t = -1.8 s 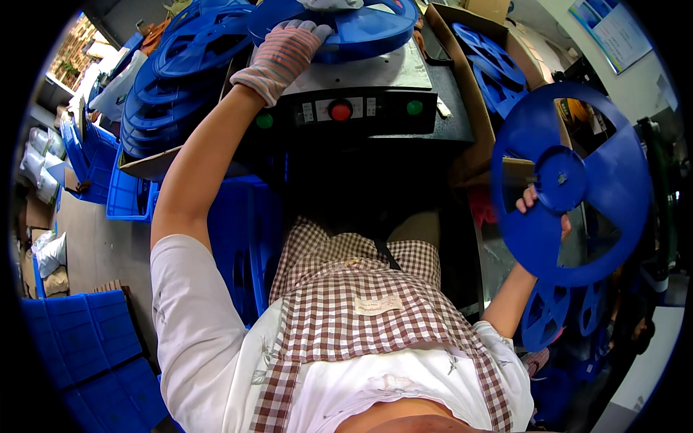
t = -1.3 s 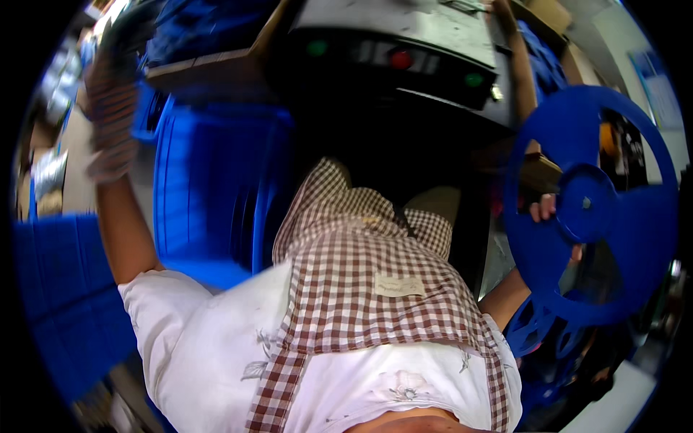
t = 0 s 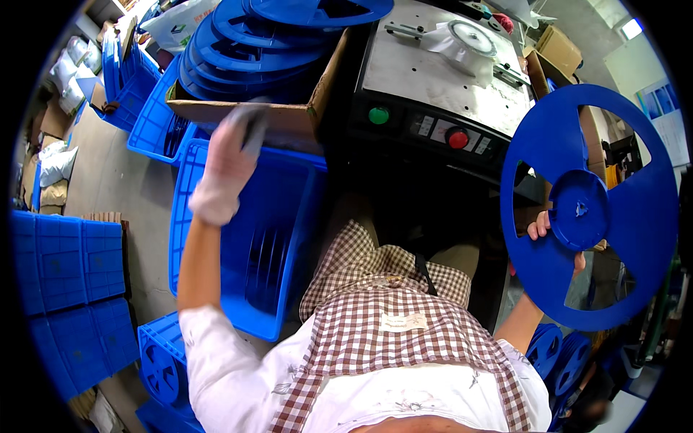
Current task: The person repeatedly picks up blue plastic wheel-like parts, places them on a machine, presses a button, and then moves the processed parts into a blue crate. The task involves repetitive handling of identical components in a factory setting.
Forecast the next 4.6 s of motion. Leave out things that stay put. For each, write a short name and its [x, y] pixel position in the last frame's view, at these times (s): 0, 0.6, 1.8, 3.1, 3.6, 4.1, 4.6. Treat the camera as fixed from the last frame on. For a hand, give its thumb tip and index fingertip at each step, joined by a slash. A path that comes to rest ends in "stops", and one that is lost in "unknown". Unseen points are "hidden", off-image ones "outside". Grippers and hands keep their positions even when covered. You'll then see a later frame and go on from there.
blue reel half with hub: [581, 209] [577, 228] [433, 187] [476, 176] [476, 179] [449, 138] [451, 29]
flat blue reel half: [316, 6] outside [404, 189] [428, 194] [426, 194] [330, 127] [437, 59]
left hand: [259, 131]/[263, 113] [287, 15]/outside [441, 201]/[415, 141] [429, 213]/[411, 141] [430, 208]/[408, 139] [399, 142]/[404, 121] [378, 33]/[387, 24]
right hand: [582, 251]/[559, 204] [573, 270]/[554, 222] [449, 200]/[450, 153] [452, 194]/[450, 148] [447, 194]/[447, 148] [476, 178]/[483, 118] [458, 29]/[463, 11]

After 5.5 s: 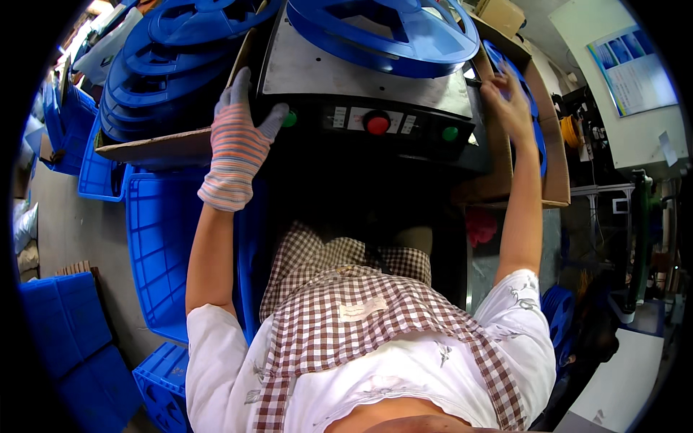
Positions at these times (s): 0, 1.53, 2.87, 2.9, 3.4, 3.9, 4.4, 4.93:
blue reel half with hub: [384, 19] [355, 14] [211, 283] [213, 277] hidden hidden hidden hidden
flat blue reel half: [377, 56] [355, 55] [203, 282] [206, 275] hidden hidden hidden hidden
blue reel half with hub: [525, 114] [564, 155] [559, 163] [560, 164] [563, 160] [568, 212] [465, 124] [438, 205]
flat blue reel half: [211, 13] [211, 13] [211, 13] [211, 13] [211, 13] outside [260, 130] [365, 237]
left hand: [274, 101]/[248, 69] [300, 58]/[318, 27] [204, 286]/[207, 286] [207, 286]/[210, 287] [192, 48]/[179, 27] [230, 14]/[204, 3] [248, 130]/[210, 71] [388, 229]/[375, 164]
right hand: [476, 85]/[491, 59] [569, 176]/[575, 166] [556, 210]/[530, 170] [557, 212]/[531, 170] [574, 224]/[550, 178] [569, 249]/[549, 208] [478, 167]/[444, 133] [430, 210]/[420, 148]

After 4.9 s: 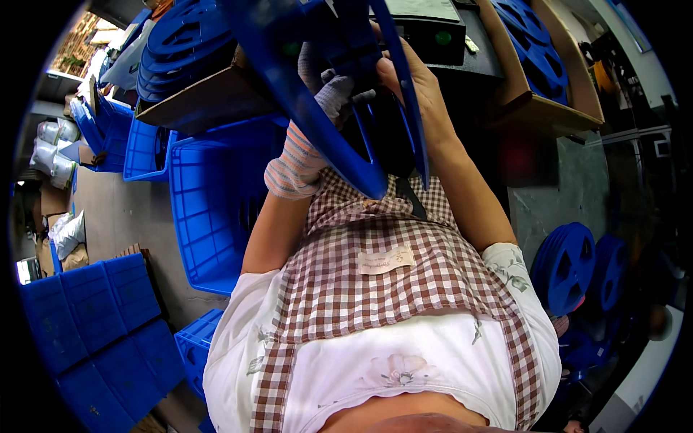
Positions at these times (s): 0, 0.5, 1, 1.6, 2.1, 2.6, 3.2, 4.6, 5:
blue reel half with hub: [398, 70] [433, 53] [427, 51] [415, 47] outside outside stops
flat blue reel half: [298, 70] [357, 83] [355, 79] [343, 77] [284, 16] outside outside stops
blue reel half with hub: hidden hidden hidden hidden hidden hidden [530, 53] [532, 75] [530, 78]
left hand: [344, 87]/[336, 52] [362, 81]/[333, 36] [362, 78]/[331, 37] [354, 81]/[335, 41] [282, 7]/outside outside [281, 60]/[259, 39] [267, 47]/[272, 25] [280, 12]/outside
right hand: [380, 65]/[372, 31] [387, 64]/[378, 29] [380, 66]/[376, 33] [375, 74]/[377, 33] outside outside [442, 44]/[458, 6] [518, 83]/[539, 74] [533, 85]/[550, 78]

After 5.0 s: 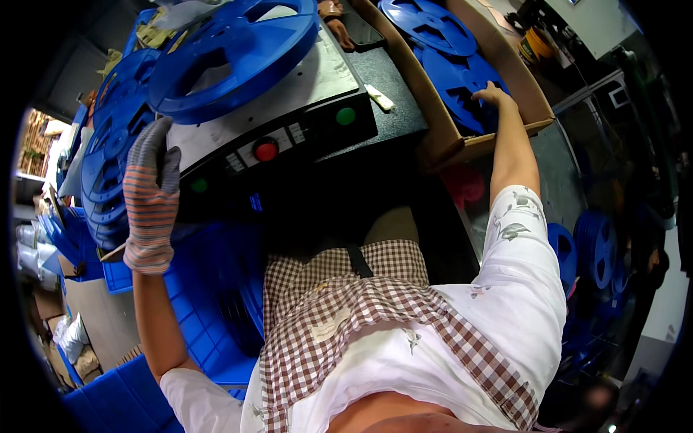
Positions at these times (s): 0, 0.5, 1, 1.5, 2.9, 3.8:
blue reel half with hub: [238, 45] [225, 55] [137, 299] [227, 327] hidden hidden
flat blue reel half: [247, 87] [251, 87] [145, 306] [224, 329] hidden hidden
blue reel half with hub: [468, 92] [476, 73] [561, 118] [488, 89] [460, 139] [440, 252]
flat blue reel half: [117, 135] [117, 135] hidden hidden [95, 156] [325, 199]
left hand: [173, 148]/[169, 120] [204, 102]/[203, 78] [113, 313]/[108, 296] [216, 328]/[216, 323] [38, 217]/[41, 205] [331, 289]/[287, 229]
right hand: [473, 100]/[489, 83] [504, 80]/[502, 65] [558, 160]/[525, 131] [521, 145]/[456, 106] [498, 187]/[435, 157] [367, 232]/[324, 168]

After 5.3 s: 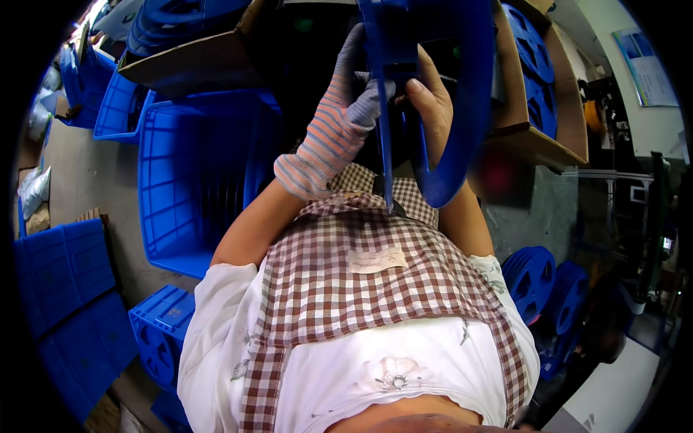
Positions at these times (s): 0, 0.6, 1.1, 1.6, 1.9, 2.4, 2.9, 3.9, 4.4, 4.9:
blue reel half with hub: [455, 81] [367, 59] outside outside outside outside outside outside [117, 103] [185, 191]
flat blue reel half: [379, 87] [239, 59] outside outside outside outside outside outside [124, 115] [176, 190]
blue reel half with hub: hidden hidden hidden hidden hidden [544, 101] [536, 113] [594, 167] [580, 150] [555, 109]
left hand: [393, 93]/[352, 32] [348, 83]/[336, 43] outside outside [294, 24]/outside [261, 36]/[252, 12] [240, 64]/[238, 44] outside [99, 98]/[98, 76] [171, 198]/[170, 192]
right hand: [407, 82]/[409, 39] [406, 95]/[423, 29] outside outside [484, 49]/[508, 26] [448, 51]/[470, 28] [521, 91]/[525, 100] [591, 200]/[580, 193] [561, 175]/[552, 184] [569, 170]/[535, 104]

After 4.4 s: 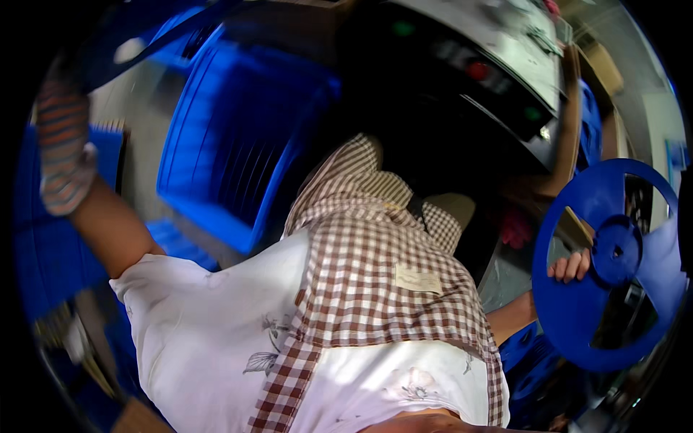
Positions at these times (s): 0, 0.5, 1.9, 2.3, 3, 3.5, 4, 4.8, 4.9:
blue reel half with hub: [141, 27] [200, 145] hidden hidden hidden hidden hidden hidden hidden
flat blue reel half: [146, 52] [190, 141] hidden hidden hidden hidden hidden hidden hidden
blue reel half with hub: [615, 252] [621, 224] [604, 189] [543, 209] [603, 189] [565, 157] [579, 155] [576, 143] [576, 142]
flat blue reel half: hidden hidden outside [482, 161] [461, 81] [425, 73] [452, 99] [477, 104] [478, 104]
right hand: [593, 269]/[584, 275] [608, 283]/[610, 214] [595, 222]/[575, 175] [523, 198]/[498, 153] [564, 133]/[555, 81] [536, 124]/[532, 73] [531, 122]/[526, 73] [516, 120]/[522, 72] [515, 121]/[522, 72]

